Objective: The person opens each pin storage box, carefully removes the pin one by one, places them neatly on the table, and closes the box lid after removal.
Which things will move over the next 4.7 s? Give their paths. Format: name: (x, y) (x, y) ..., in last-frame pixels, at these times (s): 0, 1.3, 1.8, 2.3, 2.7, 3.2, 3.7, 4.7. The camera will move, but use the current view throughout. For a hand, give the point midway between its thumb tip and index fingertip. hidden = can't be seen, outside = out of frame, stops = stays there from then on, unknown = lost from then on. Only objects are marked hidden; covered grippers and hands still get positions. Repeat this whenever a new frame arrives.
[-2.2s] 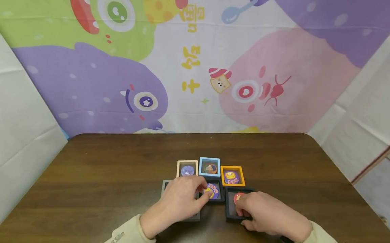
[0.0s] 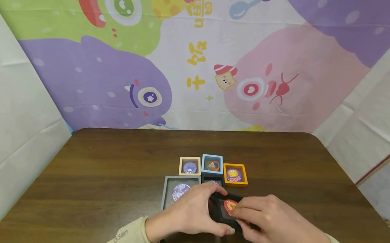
larger black display box: (230, 210) (229, 187) (227, 188) (218, 186) (221, 190) (224, 199) (221, 192) (213, 183)
red round pin: (232, 207) (229, 184) (225, 184) (216, 185) (220, 190) (224, 198) (227, 199) (224, 235)
left hand: (225, 206) (222, 190) (218, 183) (208, 166) (210, 169) (215, 178) (208, 170) (201, 161)
right hand: (230, 215) (234, 180) (230, 179) (227, 179) (221, 194) (218, 200) (228, 199) (221, 222)

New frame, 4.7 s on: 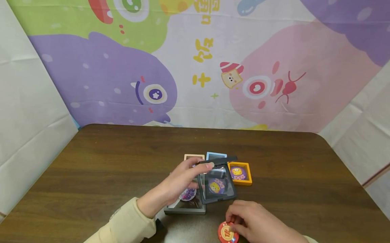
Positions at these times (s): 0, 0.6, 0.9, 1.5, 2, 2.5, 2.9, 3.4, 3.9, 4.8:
larger black display box: (218, 181) (220, 178) (226, 180) (228, 187) (229, 194) (240, 205) (252, 211) (249, 209) (250, 212) (250, 212)
left hand: (205, 159) (210, 168) (215, 178) (218, 192) (219, 196) (222, 190) (219, 188) (212, 183) (191, 181) (178, 192)
right hand: (225, 219) (233, 200) (236, 191) (237, 193) (227, 205) (237, 217) (248, 222) (251, 222) (249, 222) (245, 217)

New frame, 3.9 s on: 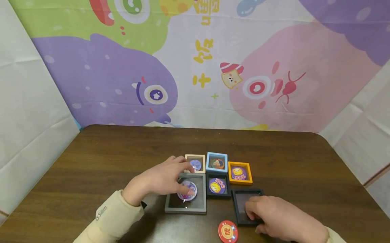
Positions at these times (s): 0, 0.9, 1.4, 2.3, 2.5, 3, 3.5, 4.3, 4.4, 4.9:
large gray display box: (186, 194) (186, 194) (192, 193) (232, 181) (234, 182) (236, 181) (235, 181) (226, 188) (226, 188) (227, 194)
purple and white illustrated pin: (187, 191) (186, 191) (190, 190) (227, 178) (229, 179) (232, 178) (231, 179) (223, 185) (223, 186) (226, 196)
left hand: (191, 180) (179, 192) (179, 190) (215, 186) (218, 188) (223, 188) (222, 189) (212, 170) stops
right hand: (249, 221) (246, 217) (242, 219) (235, 181) (239, 179) (241, 177) (241, 178) (228, 186) (226, 188) (225, 197)

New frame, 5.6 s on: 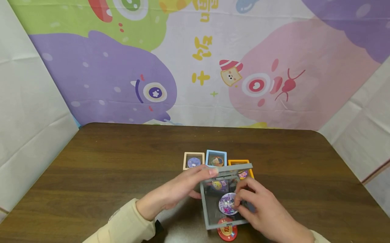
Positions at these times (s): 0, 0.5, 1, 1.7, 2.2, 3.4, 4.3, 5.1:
large gray display box: (226, 196) (210, 176) (209, 176) (210, 179) (211, 182) (220, 190) (223, 185) (220, 187)
purple and white illustrated pin: (230, 204) (245, 199) (255, 232) (256, 238) (257, 239) stops
left hand: (214, 170) (199, 155) (197, 155) (199, 157) (201, 158) (208, 175) (211, 186) (208, 191)
right hand: (230, 204) (242, 193) (245, 221) (244, 227) (244, 228) (236, 209) (239, 191) (235, 196)

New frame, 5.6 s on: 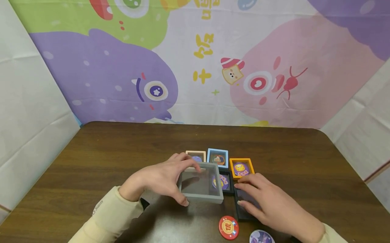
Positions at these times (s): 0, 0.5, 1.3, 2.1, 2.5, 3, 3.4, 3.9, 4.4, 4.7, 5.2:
large gray display box: (200, 183) (188, 184) (191, 190) stops
small black display box: (222, 182) (222, 182) (222, 182) (221, 184) (217, 189) (218, 188) (218, 188) (223, 187) (228, 189) (228, 190) (226, 195)
purple pin with yellow bear: (221, 182) (221, 182) (221, 182) (221, 184) (216, 190) (216, 189) (218, 188) (222, 187) (227, 187) (227, 190) (226, 194)
left hand: (192, 184) (181, 185) (184, 190) (212, 175) (217, 182) (215, 189) (216, 189) (219, 188) (223, 193) (220, 184) (215, 192)
right hand: (233, 191) (230, 202) (228, 204) (228, 204) (225, 210) (226, 208) (227, 209) (230, 197) (231, 191) (234, 191) (235, 193)

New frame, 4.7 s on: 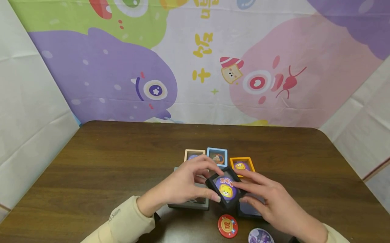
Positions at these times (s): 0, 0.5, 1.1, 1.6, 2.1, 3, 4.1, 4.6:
small black display box: (227, 189) (225, 194) (227, 187) (225, 192) (222, 191) (224, 195) (226, 199) (221, 192)
purple pin with yellow bear: (226, 188) (225, 192) (226, 186) (225, 192) (222, 195) (224, 198) (229, 204) (244, 206)
left hand: (219, 183) (214, 191) (217, 188) (217, 183) (214, 171) (216, 176) (218, 180) (215, 174)
right hand: (233, 189) (234, 191) (230, 191) (230, 184) (231, 185) (225, 203) (226, 206) (239, 199)

